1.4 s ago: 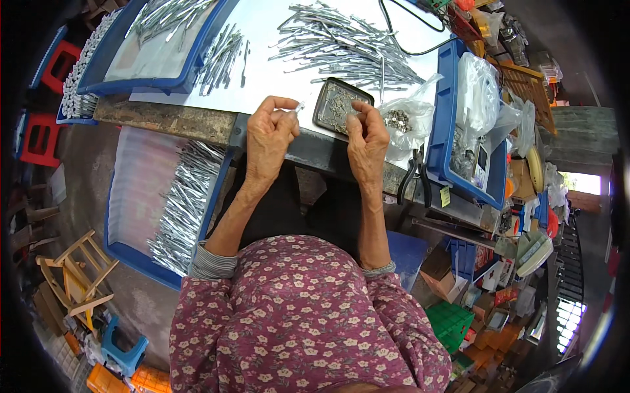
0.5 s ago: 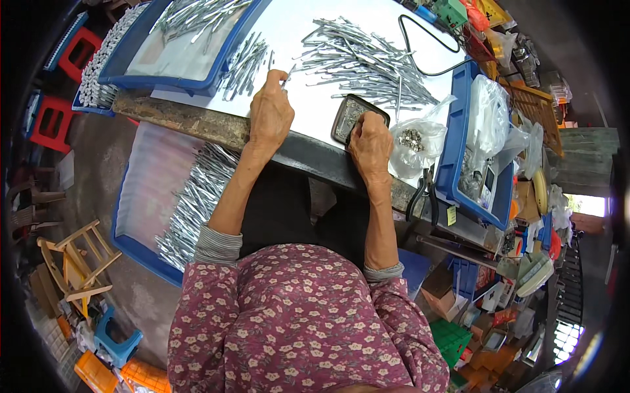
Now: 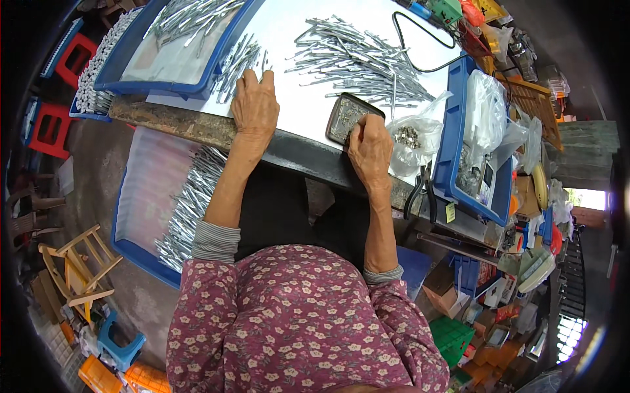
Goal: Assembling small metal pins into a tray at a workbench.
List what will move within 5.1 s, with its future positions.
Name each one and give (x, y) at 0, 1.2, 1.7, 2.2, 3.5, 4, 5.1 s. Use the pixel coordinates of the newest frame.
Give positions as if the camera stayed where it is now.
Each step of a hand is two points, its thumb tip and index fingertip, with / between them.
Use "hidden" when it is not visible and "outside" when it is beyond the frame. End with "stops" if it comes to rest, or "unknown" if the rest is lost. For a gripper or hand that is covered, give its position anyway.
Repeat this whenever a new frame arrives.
flat silver metal strip: hidden (312, 63) (343, 113) (355, 127) (352, 130) (352, 133) (349, 129)
left hand: (264, 91)/(267, 80) (293, 83)/(296, 80) (333, 127)/(339, 123) (347, 134)/(351, 130) (342, 134)/(342, 137) (346, 138)/(344, 139) (341, 137)/(340, 139)
right hand: (361, 124)/(363, 124) (372, 126)/(369, 120) (374, 127)/(369, 122) (370, 127)/(365, 126) (358, 137)/(364, 131) (356, 137)/(365, 134) (409, 143)/(410, 140)

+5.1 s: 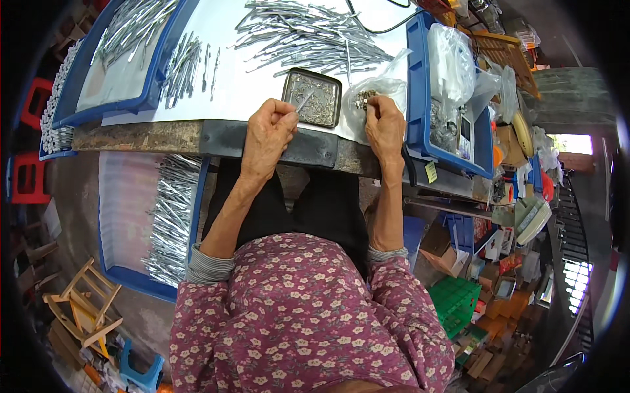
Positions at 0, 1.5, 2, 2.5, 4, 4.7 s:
left hand: (295, 114)/(296, 116) (291, 113)/(295, 112) (290, 113)/(295, 111) (292, 114)/(295, 113) (286, 105)/(292, 106) (293, 109)/(298, 107)
right hand: (373, 108)/(374, 104) (305, 111)/(308, 102) (303, 113)/(307, 104) (305, 111)/(310, 105) (310, 94)/(307, 88) (306, 97)/(315, 83)

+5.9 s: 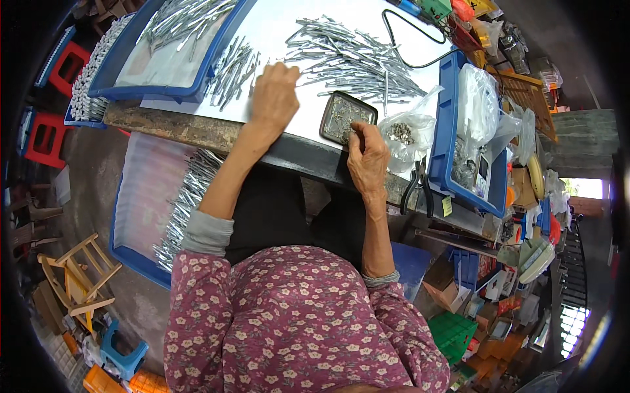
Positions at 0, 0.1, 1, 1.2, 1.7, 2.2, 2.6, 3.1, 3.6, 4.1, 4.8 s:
flat silver metal strip: hidden hidden hidden hidden (319, 85) (339, 105) (328, 119) (334, 116) (343, 107) (343, 111) (343, 95)
left hand: (289, 83)/(294, 80) (310, 80)/(312, 76) (295, 97)/(292, 93) (294, 97)/(296, 92) (303, 94)/(298, 95) (326, 126)/(335, 119) (323, 126)/(325, 126) (330, 130)/(334, 122) (346, 115)/(346, 109) (348, 120)/(349, 113) (342, 105)/(351, 103)
right hand: (355, 135)/(356, 127) (353, 135)/(354, 127) (352, 126)/(355, 122) (351, 125)/(355, 125) (354, 121)/(358, 119) (360, 119)/(362, 118) (348, 120)/(353, 117) (355, 119)/(355, 119) (350, 123)/(353, 122) (355, 124)/(351, 125) (357, 122)/(355, 123)

